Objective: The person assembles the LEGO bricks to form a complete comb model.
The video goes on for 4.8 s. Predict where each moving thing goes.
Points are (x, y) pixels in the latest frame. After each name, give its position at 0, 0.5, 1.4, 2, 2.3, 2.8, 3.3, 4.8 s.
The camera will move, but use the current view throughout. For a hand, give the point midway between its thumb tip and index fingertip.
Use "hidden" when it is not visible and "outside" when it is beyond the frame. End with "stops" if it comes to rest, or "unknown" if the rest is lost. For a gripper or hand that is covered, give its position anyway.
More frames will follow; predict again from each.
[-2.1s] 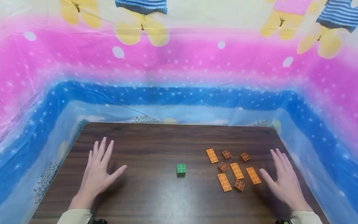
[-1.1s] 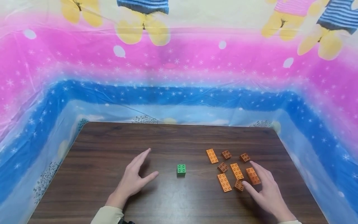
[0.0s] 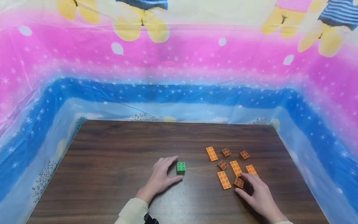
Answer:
brown 2x2 brick: (239, 182) (239, 182) (241, 181) (227, 166) (212, 164) (197, 160) (191, 160) (182, 165)
right hand: (231, 178) (230, 178) (233, 177) (218, 164) (206, 162) (192, 159) (186, 158) (177, 162)

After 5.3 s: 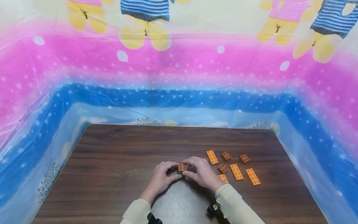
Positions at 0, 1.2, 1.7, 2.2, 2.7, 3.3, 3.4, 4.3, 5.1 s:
right hand: (178, 164) (179, 165) (179, 165) (179, 165) (179, 165) (186, 165) (190, 165) (212, 169) (218, 178)

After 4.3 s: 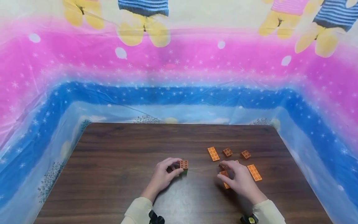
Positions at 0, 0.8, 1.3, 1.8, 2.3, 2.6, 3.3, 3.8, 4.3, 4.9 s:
orange 2x4 plate: (225, 179) (225, 179) (225, 179) (226, 180) (226, 179) (227, 179) (224, 174) (221, 169) (215, 164) (205, 158)
right hand: (213, 166) (219, 175) (218, 179) (219, 177) (220, 177) (220, 177) (218, 170) (214, 165) (209, 160) (199, 155)

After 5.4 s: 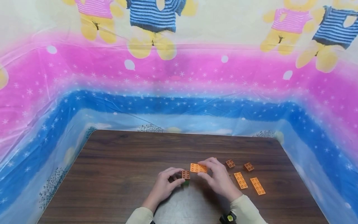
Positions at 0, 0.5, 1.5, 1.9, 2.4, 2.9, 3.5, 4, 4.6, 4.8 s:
orange 2x4 plate: (199, 168) (193, 171) (190, 172) stops
right hand: (194, 166) (188, 168) (185, 169) stops

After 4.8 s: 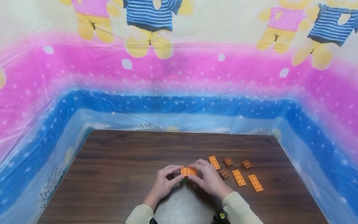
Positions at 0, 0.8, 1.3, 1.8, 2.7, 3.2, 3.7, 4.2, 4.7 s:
brown 2x2 brick: (224, 174) (224, 174) (224, 174) (224, 174) (223, 174) (222, 173) (218, 172) (213, 170) (209, 166)
right hand: (184, 168) (205, 166) (213, 167) (217, 169) (216, 170) (216, 169) (212, 168) (207, 167) (203, 164)

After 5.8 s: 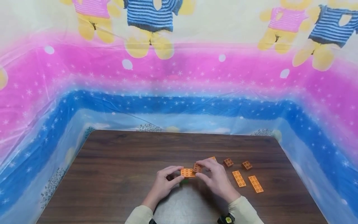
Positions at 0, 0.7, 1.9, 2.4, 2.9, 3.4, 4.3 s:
brown 2x2 brick: (197, 168) (191, 168) (187, 169) stops
right hand: (192, 166) (186, 166) (181, 167) stops

